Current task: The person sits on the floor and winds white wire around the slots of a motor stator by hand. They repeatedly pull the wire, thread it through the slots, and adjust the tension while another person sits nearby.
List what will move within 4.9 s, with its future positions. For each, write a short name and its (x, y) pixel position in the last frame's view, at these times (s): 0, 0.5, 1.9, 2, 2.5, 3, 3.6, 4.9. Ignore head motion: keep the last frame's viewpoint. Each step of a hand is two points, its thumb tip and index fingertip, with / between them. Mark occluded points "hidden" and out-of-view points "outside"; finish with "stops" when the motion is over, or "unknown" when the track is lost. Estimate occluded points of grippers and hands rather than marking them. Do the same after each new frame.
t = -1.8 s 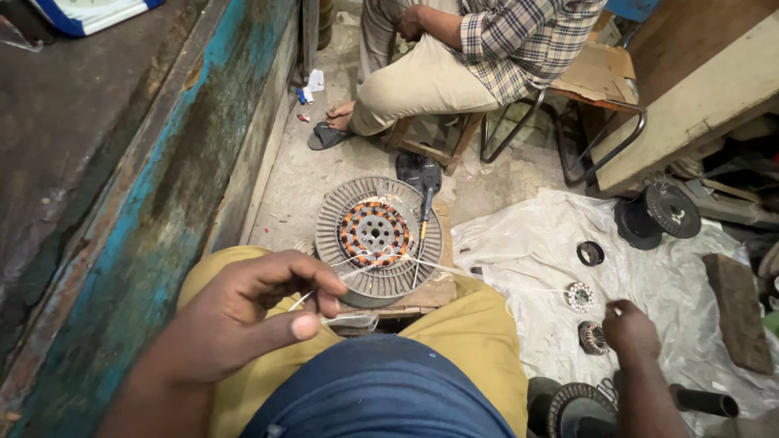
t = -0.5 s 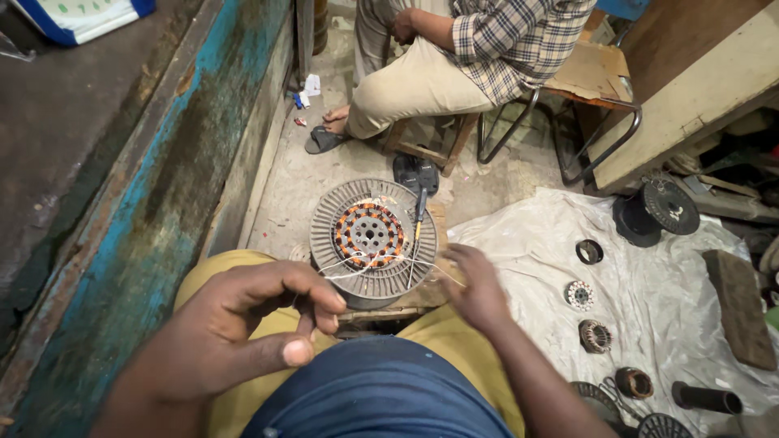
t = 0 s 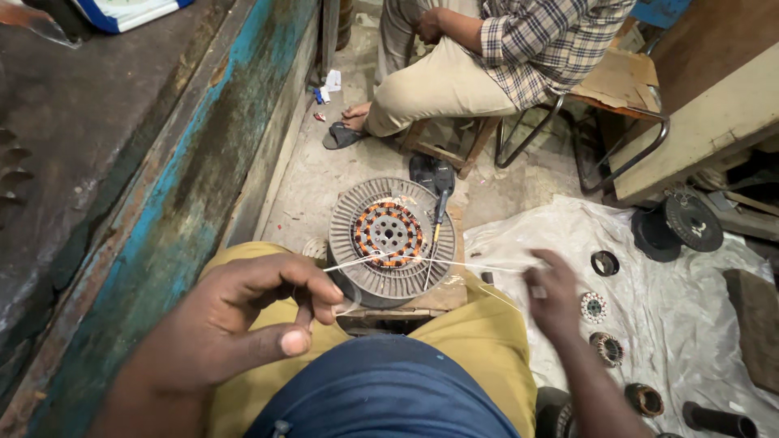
white winding thread: (396, 255) (389, 265) (398, 230) (398, 232) (401, 244) (446, 271) (416, 261) (400, 294)
left hand: (306, 341)/(331, 300) (374, 356)/(393, 319) (381, 281)/(390, 255) (382, 280)/(389, 255) (379, 280)/(388, 256) (379, 277)/(389, 258) (380, 275)/(389, 257) (390, 275)/(392, 238)
right hand: (526, 280)/(530, 280) (434, 292)/(434, 276) (406, 226)/(413, 223) (404, 225)/(410, 222) (417, 271)/(427, 263) (574, 318)/(570, 310) (428, 282)/(435, 258) (407, 313)/(400, 315)

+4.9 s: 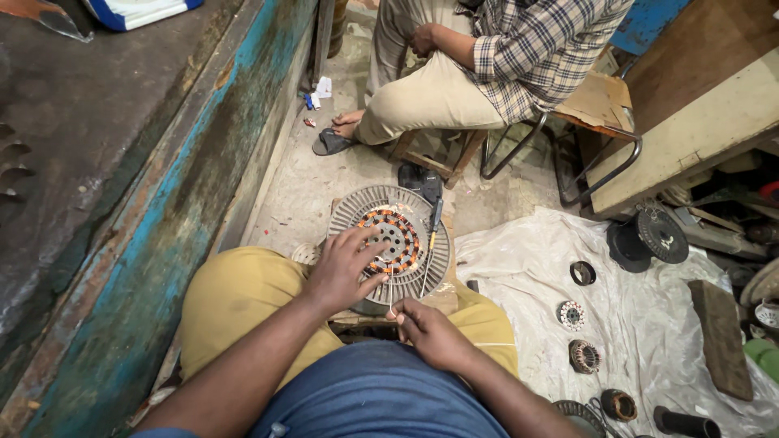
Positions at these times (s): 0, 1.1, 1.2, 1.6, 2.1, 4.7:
white winding thread: (392, 298) (369, 216) (349, 186) (351, 218) (348, 299) (297, 335)
left hand: (384, 279)/(386, 242) (324, 166)/(313, 166) (228, 87)/(236, 80) (128, 126)/(182, 121) (124, 253)/(207, 242) (27, 297)/(4, 232)
right hand: (399, 317)/(392, 319) (478, 310)/(467, 301) (525, 302)/(514, 292) (673, 328)/(669, 325) (706, 301)/(707, 296) (659, 285)/(666, 278)

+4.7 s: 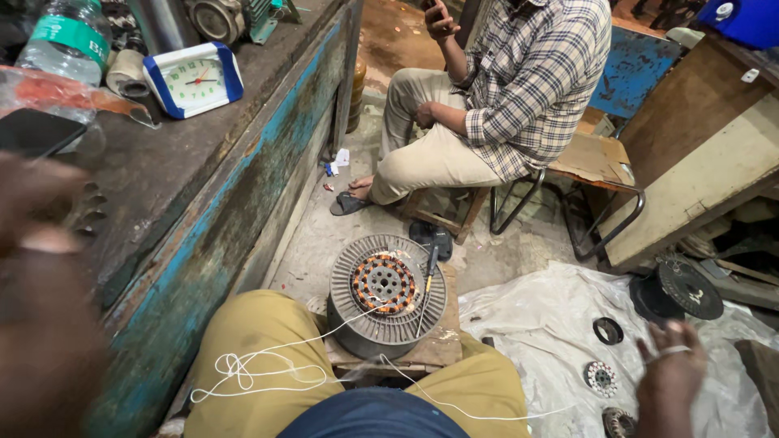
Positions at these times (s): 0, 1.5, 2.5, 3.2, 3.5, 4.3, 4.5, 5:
white winding thread: (304, 365) (284, 326) (279, 347) (284, 348) (287, 349) (281, 357) (278, 355) (261, 351)
left hand: (117, 290)/(114, 246) (89, 246)/(87, 231) (437, 374)/(435, 369) (373, 378)/(377, 377) (355, 379)/(359, 375) outside outside (389, 379)/(417, 353)
right hand: (674, 327)/(681, 320) (607, 353)/(598, 348) (411, 391)/(434, 317) (541, 334)/(534, 316) (564, 325)/(560, 311) (499, 365)/(498, 354) (497, 364)/(495, 351) (477, 379)/(480, 367)

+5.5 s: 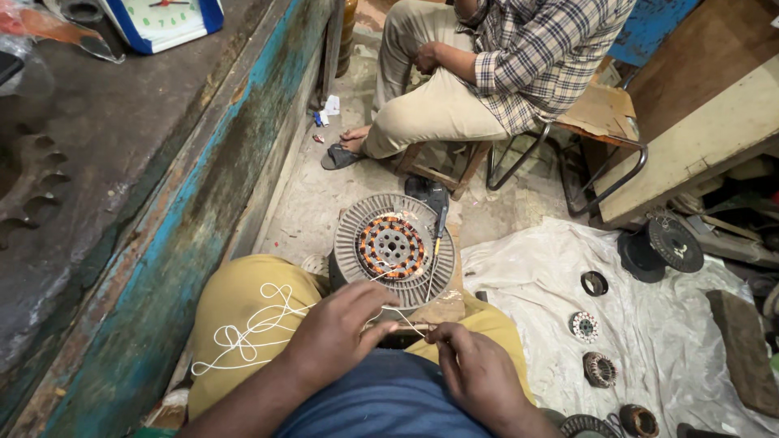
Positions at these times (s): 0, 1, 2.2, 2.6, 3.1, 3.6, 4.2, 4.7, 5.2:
white winding thread: (268, 322) (277, 320) (273, 321) (280, 313) (283, 312) (284, 310) (278, 315) (266, 319) (274, 319)
left hand: (392, 332)/(394, 306) (392, 347)/(390, 337) (406, 282)/(400, 284) (412, 294)/(413, 291) (393, 285)/(393, 260) (394, 281)/(394, 259) (394, 278)/(393, 256) (398, 255)/(404, 244) (381, 255)/(388, 244)
right hand: (439, 347)/(439, 335) (443, 338)/(443, 327) (443, 318)/(449, 304) (423, 311)/(420, 302) (437, 260)/(438, 254) (426, 263)/(427, 258) (418, 258)/(416, 250) (416, 266)/(408, 249) (401, 304)/(411, 268)

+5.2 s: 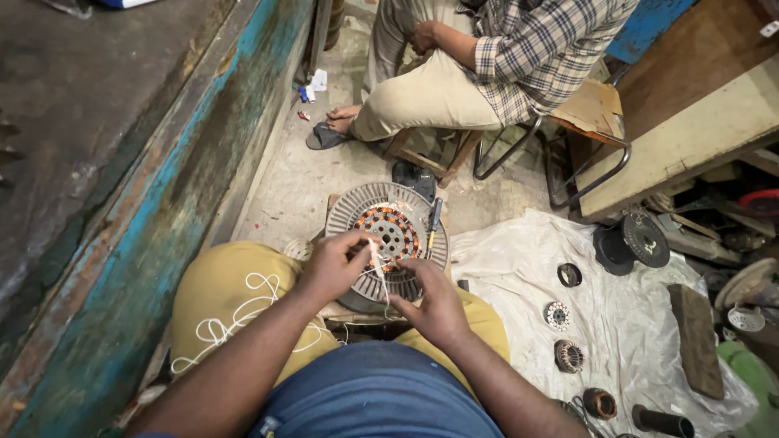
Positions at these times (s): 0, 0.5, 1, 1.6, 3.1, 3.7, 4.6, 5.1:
white winding thread: (256, 310) (256, 308) (253, 313) (382, 275) (391, 266) (395, 265) (368, 267) (373, 268)
left hand: (371, 248)/(379, 236) (369, 252)/(376, 242) (371, 252)/(377, 244) (382, 236)/(388, 233) (379, 236)/(384, 233) (352, 266)/(347, 249) (354, 304)/(354, 289) (355, 301)/(354, 291)
right hand: (390, 299)/(402, 263) (391, 277)/(394, 265) (386, 274)/(390, 267) (443, 334)/(445, 333) (444, 323)/(447, 320) (686, 409)/(688, 415) (441, 286)/(433, 269) (413, 284)/(419, 267)

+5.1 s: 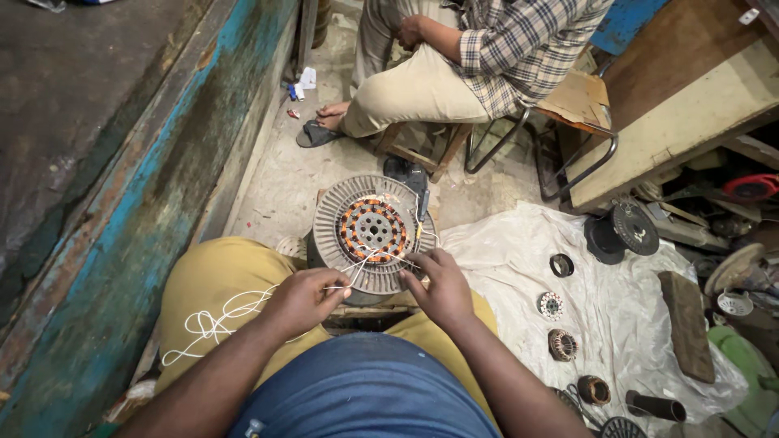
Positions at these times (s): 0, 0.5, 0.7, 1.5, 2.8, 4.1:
left hand: (348, 295)/(347, 285) (352, 292)/(348, 285) (351, 290)/(347, 285) (352, 288)/(347, 283) (346, 280)/(345, 279) (351, 306)/(349, 308)
right hand: (406, 276)/(411, 259) (476, 316)/(476, 309) (508, 316)/(514, 308) (412, 280)/(418, 252) (530, 309)/(541, 292) (413, 273)/(419, 257)

